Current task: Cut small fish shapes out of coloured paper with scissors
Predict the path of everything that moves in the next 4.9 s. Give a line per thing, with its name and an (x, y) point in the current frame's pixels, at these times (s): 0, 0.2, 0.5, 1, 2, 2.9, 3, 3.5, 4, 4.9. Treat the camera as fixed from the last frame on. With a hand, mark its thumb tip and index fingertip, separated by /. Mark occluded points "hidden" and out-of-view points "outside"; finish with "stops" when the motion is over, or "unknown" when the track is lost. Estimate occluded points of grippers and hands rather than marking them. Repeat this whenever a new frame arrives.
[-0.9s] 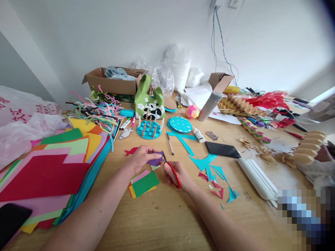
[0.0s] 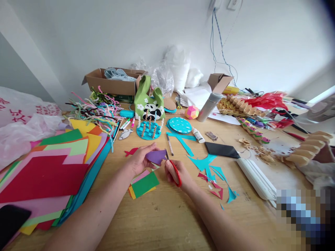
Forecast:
purple paper piece: (157, 157) (161, 154) (160, 149) (159, 155) (156, 151) (157, 151) (157, 151) (158, 148) stops
left hand: (157, 144)/(161, 151) (160, 150)/(162, 156) (161, 153)/(160, 155) (163, 149)/(161, 154) (166, 155)/(162, 155) (167, 156)/(164, 156) (167, 157)/(163, 157) (165, 156)/(163, 157) stops

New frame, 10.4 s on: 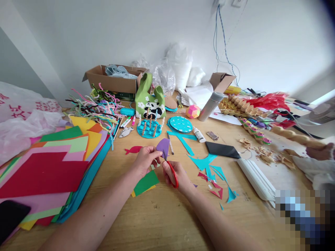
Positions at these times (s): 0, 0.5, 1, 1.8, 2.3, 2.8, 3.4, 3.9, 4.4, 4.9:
purple paper piece: (163, 148) (162, 148) (162, 147) (160, 151) (161, 152) (161, 153) (161, 154) stops
left hand: (163, 153)/(161, 156) (162, 149)/(159, 151) (162, 152)/(159, 151) (163, 153)/(160, 152) (165, 153)/(160, 151) (164, 153)/(159, 149) (164, 154)/(161, 151) (163, 155)/(162, 153) stops
right hand: (161, 161)/(166, 176) (161, 161)/(166, 177) (167, 157)/(165, 174) (166, 159)/(164, 175) stops

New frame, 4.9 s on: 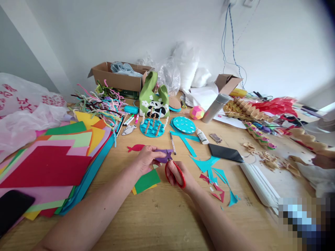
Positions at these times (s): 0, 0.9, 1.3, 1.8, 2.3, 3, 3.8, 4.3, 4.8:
right hand: (168, 160)/(169, 176) (167, 160)/(169, 177) (167, 160)/(169, 177) (165, 161)/(170, 177) (166, 161)/(169, 177) (165, 162)/(170, 177) (165, 162)/(171, 177) (164, 163)/(170, 177) (162, 165)/(170, 178)

